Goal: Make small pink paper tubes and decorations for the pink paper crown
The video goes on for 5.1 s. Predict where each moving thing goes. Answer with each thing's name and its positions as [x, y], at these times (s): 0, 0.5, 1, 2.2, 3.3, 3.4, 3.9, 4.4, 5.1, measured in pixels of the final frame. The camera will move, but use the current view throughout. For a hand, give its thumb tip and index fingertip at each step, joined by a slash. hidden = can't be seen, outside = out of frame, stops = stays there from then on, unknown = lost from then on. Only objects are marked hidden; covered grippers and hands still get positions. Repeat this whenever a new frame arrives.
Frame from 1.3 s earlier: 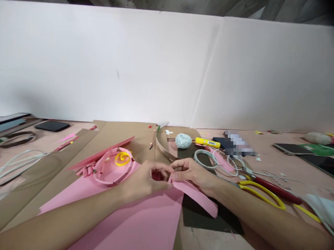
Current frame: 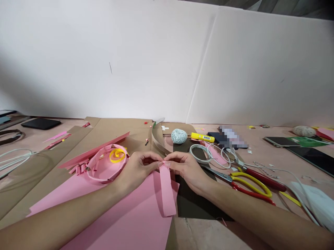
narrow pink paper strip rolled into a tube: [167, 188] [166, 184] [165, 181] [163, 174] [164, 167] [164, 166] [164, 163] stops

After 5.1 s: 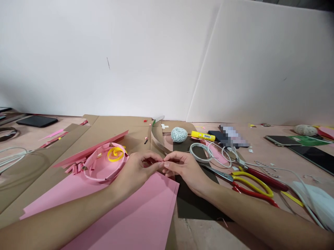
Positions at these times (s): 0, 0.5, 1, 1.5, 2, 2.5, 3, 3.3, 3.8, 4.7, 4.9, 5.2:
narrow pink paper strip rolled into a tube: [163, 163] [165, 161] [135, 172] [101, 184] [60, 199] stops
creased pink paper rectangle: [91, 149] [91, 149] [91, 149] [73, 149] [16, 132] outside [171, 221] [170, 223] [171, 219] [144, 121] [141, 111] [163, 109]
left hand: [164, 163]/[166, 167] [163, 156]/[163, 160] [71, 155]/[75, 153] [77, 157]/[79, 156] [28, 135]/[37, 135] [121, 170]/[118, 185] [162, 179]/[154, 203] [159, 178]/[158, 202] [156, 175]/[152, 200] unknown
right hand: [163, 162]/[163, 163] [162, 166]/[162, 162] [165, 162]/[162, 164] [163, 166]/[161, 169] [162, 168]/[160, 171] [160, 180]/[154, 194] [175, 187]/[176, 196] [175, 189]/[178, 203] [175, 192]/[180, 206] [191, 151]/[192, 165] [202, 136]/[203, 138] [201, 135]/[203, 131]

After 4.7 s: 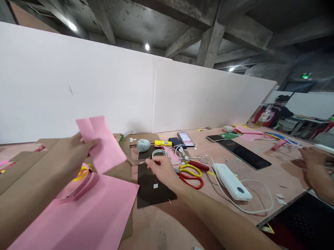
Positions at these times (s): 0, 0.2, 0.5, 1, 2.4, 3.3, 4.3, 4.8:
narrow pink paper strip rolled into a tube: [23, 227] [23, 227] [23, 227] [23, 227] [23, 227] [23, 227] [2, 238] outside
creased pink paper rectangle: [111, 143] [109, 135] [128, 131] [145, 153] [102, 244] [105, 249] outside [114, 244]
right hand: [147, 160]/[149, 170] [159, 147]/[161, 148] [161, 146]/[163, 143] [146, 160]/[145, 147] [121, 207]/[126, 217] [130, 200]/[124, 189] [121, 213]/[125, 212] [132, 209]/[135, 208]

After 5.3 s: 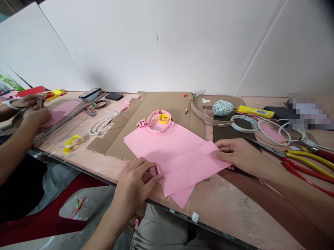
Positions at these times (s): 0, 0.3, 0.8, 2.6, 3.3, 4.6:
creased pink paper rectangle: [192, 168] [192, 169] [192, 167] [196, 132] [185, 98] [170, 85]
scissors with red and yellow handles: [288, 157] [288, 157] [288, 157] [293, 136] [251, 117] [216, 149]
left hand: [160, 175]/[159, 170] [162, 175]/[158, 169] [161, 173]/[159, 167] [193, 109]/[195, 121] [184, 106]/[179, 123] [172, 98]/[174, 113]
right hand: [210, 153]/[209, 154] [209, 154]/[208, 155] [209, 153]/[209, 155] [270, 149]/[273, 150] [233, 120]/[244, 117] [210, 155]/[203, 148]

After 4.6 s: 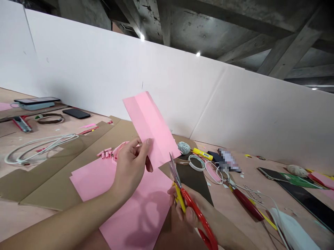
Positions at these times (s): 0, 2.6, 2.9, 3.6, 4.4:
creased pink paper rectangle: [151, 130] [163, 139] [162, 138] [163, 137] [161, 139]
left hand: [151, 141]/[151, 153] [168, 161]/[161, 182] [169, 161]/[163, 181] [168, 161]/[161, 182] [168, 161]/[161, 184]

